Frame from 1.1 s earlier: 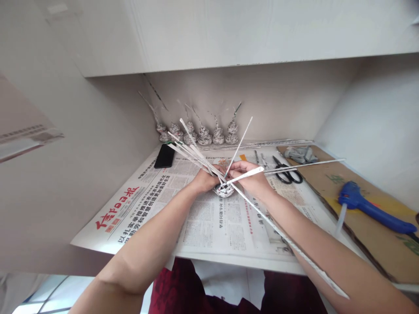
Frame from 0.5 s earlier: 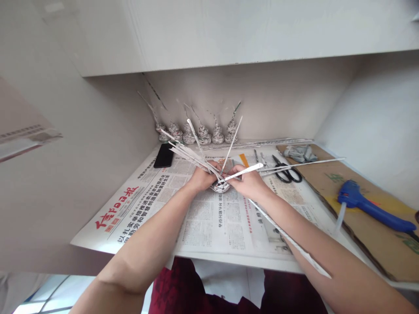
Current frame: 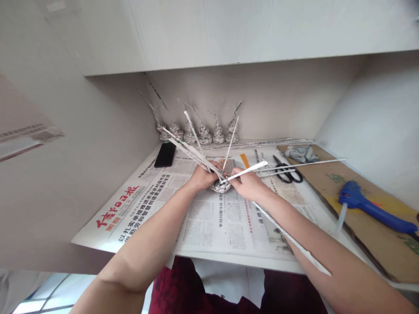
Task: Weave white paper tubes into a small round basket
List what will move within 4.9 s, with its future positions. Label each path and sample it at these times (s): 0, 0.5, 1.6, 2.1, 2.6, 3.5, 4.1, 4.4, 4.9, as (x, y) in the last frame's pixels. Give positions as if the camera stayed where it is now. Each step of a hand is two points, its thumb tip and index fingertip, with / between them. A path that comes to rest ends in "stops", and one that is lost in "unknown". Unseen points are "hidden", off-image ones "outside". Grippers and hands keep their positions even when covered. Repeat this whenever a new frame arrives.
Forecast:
right hand: (230, 179)/(233, 182) (229, 178)/(234, 177) (231, 174)/(227, 172) (228, 180)/(225, 178) (228, 175)/(228, 175) (232, 163)/(233, 163) (226, 170)/(232, 174) stops

